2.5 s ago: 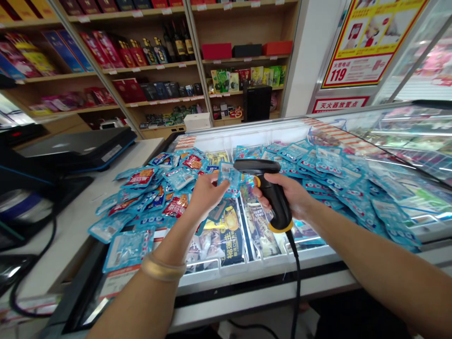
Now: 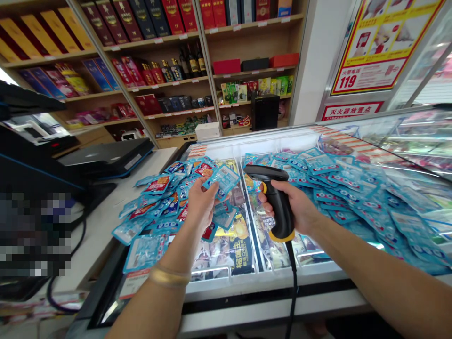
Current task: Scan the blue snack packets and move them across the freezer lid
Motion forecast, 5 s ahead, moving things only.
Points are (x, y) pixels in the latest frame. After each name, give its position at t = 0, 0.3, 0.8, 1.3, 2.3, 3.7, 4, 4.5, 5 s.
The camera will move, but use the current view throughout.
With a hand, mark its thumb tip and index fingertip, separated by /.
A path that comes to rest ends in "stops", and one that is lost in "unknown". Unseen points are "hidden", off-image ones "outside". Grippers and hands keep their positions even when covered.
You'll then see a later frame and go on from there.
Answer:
black and yellow barcode scanner: (277, 201) (277, 202) (275, 204) (366, 158) (350, 167) (273, 213) (273, 214) (364, 163) (378, 169)
blue snack packet: (223, 180) (231, 182) (233, 183) (280, 147) hidden hidden hidden hidden hidden
blue snack packet: hidden hidden hidden hidden hidden (219, 190) (220, 190) (281, 157) (323, 160)
left hand: (221, 182)/(214, 179) (230, 187)/(223, 183) (233, 188)/(225, 183) (278, 149)/(269, 138) (249, 181)/(243, 166) (220, 180)/(214, 183) (220, 181)/(213, 185) (281, 153)/(269, 142) (338, 167)/(326, 151)
right hand: (268, 183)/(263, 191) (267, 185)/(263, 193) (265, 185)/(261, 194) (364, 137)/(353, 144) (344, 144)/(336, 154) (258, 199)/(257, 207) (258, 199)/(257, 208) (356, 144)/(345, 149) (372, 154)/(365, 158)

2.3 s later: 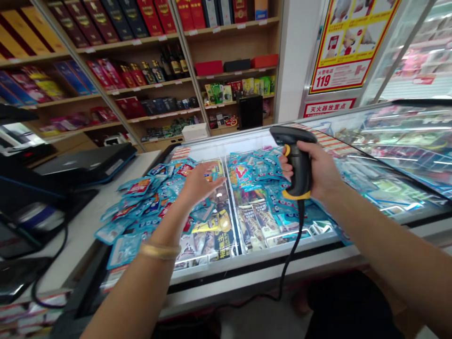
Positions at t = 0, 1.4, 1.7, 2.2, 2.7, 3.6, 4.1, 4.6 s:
black and yellow barcode scanner: (298, 161) (242, 205) (242, 206) (312, 157) (330, 161) (243, 196) (243, 200) (241, 203)
blue snack packet: hidden (197, 188) (197, 189) (250, 156) (291, 156) hidden hidden hidden
blue snack packet: hidden (204, 204) (204, 204) (204, 204) (204, 204) (206, 201) (192, 189) (203, 190)
left hand: (224, 179)/(219, 165) (196, 179)/(192, 182) (197, 180)/(191, 185) (249, 152)/(240, 142) (302, 161)/(294, 148) (208, 213)/(212, 192) (198, 187)/(190, 185) (211, 195)/(207, 189)
right hand: (293, 142)/(288, 151) (229, 193)/(229, 201) (229, 194)/(229, 202) (305, 141)/(298, 146) (325, 148)/(320, 152) (232, 183)/(230, 189) (234, 187)/(232, 194) (230, 189)/(226, 196)

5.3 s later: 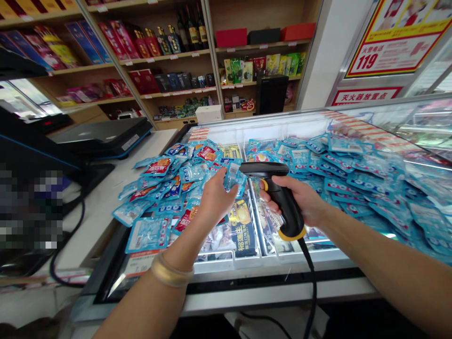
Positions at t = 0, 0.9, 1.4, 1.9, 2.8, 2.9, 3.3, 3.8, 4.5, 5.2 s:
black and yellow barcode scanner: (283, 198) (410, 140) (404, 156) (365, 146) (281, 191) (281, 191) (283, 191) (281, 199) (278, 203) (370, 183)
blue snack packet: (234, 179) (308, 135) (320, 143) hidden hidden hidden hidden hidden hidden hidden
blue snack packet with red front: (212, 213) (212, 213) (212, 213) (212, 213) (205, 184) (199, 174) (206, 177) (222, 178) (224, 181) (289, 194)
left hand: (235, 185)/(234, 178) (307, 140)/(286, 126) (318, 151)/(310, 142) (250, 168)/(243, 148) (213, 179)/(204, 177) (203, 170)/(192, 167) (202, 165)/(197, 174) (227, 186)/(223, 176) (228, 188)/(224, 181) (282, 190)/(273, 171)
right hand: (270, 180)/(262, 189) (407, 117)/(390, 123) (404, 136)/(393, 141) (361, 119)/(347, 130) (271, 175)/(266, 181) (271, 175)/(267, 181) (274, 174)/(268, 181) (272, 180)/(261, 188) (265, 185)/(257, 194) (363, 159)/(347, 166)

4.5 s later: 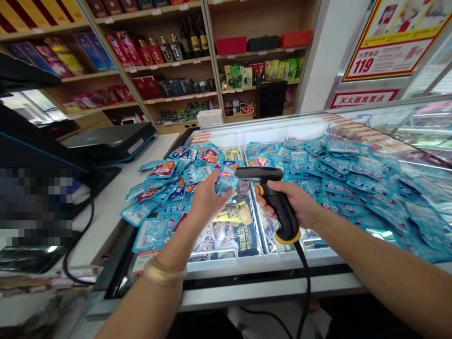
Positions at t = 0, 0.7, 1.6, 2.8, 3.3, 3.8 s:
black and yellow barcode scanner: (278, 202) (363, 181) (274, 184) (274, 203) (307, 180) (403, 165)
blue snack packet with red front: (226, 182) (287, 194) hidden hidden hidden hidden
blue snack packet: hidden (221, 182) (218, 185) (221, 173) (241, 166) (301, 149)
left hand: (230, 189)/(226, 182) (282, 190)/(273, 172) (226, 177)/(212, 173) (221, 169)/(217, 172) (238, 165)/(232, 153) (300, 155)/(289, 138)
right hand: (265, 184)/(258, 194) (356, 159)/(342, 166) (263, 165)/(260, 174) (262, 187)/(258, 196) (295, 160)/(287, 169) (400, 142)/(381, 149)

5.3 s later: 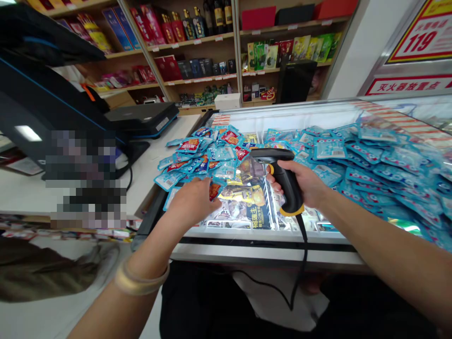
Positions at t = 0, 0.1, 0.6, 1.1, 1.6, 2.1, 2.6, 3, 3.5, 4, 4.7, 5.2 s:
black and yellow barcode scanner: (285, 181) (286, 180) (291, 175) (292, 174) (292, 174) (427, 140) outside outside (298, 162) (294, 174) (305, 167) (297, 176)
blue snack packet with red and orange front: (214, 189) (211, 189) (234, 154) (247, 160) (245, 158) (312, 128) (342, 133) hidden hidden hidden hidden hidden
blue snack packet: (172, 199) (172, 199) (172, 199) (172, 199) (172, 199) (172, 199) (172, 199) (172, 199) (184, 196) (210, 197) (250, 145) (248, 145)
left hand: (216, 199)/(210, 189) (211, 195)/(211, 193) (233, 153)/(232, 160) (248, 160)/(250, 162) (247, 157)/(248, 157) (323, 122)/(309, 105) (341, 140)/(331, 127) (309, 139)/(301, 119) (196, 198)/(176, 180) (217, 202)/(205, 184) (250, 152)/(242, 148) (247, 147)/(240, 144)
right hand: (275, 164)/(270, 171) (276, 163)/(271, 170) (281, 157)/(274, 165) (281, 157)/(276, 166) (280, 154)/(275, 164) (425, 113)/(406, 123) outside/(445, 136) outside/(433, 132) (290, 143)/(284, 150) (284, 157)/(278, 165) (297, 148)/(288, 157) (284, 158)/(281, 167)

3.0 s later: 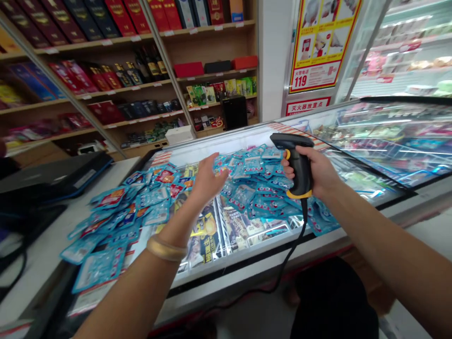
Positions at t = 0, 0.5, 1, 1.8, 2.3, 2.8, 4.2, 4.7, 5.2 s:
black and yellow barcode scanner: (299, 165) (210, 196) (213, 207) (217, 199) (216, 207) (237, 180) (216, 197) (213, 205) (212, 206)
blue snack packet: (100, 268) (108, 265) (140, 255) (176, 188) (174, 189) hidden hidden hidden hidden
blue snack packet: hidden hidden hidden hidden hidden hidden (165, 194) (189, 200) (184, 195)
left hand: (225, 170)/(218, 154) (125, 262)/(99, 247) (149, 257)/(136, 240) (180, 193)/(172, 190) (175, 190)/(171, 186) unknown
right hand: (292, 149)/(286, 155) (199, 182)/(198, 189) (201, 194)/(199, 202) (207, 185)/(204, 193) (204, 194)/(204, 203) (227, 163)/(224, 171) (205, 184)/(203, 190) (203, 192)/(200, 200) (201, 192)/(199, 200)

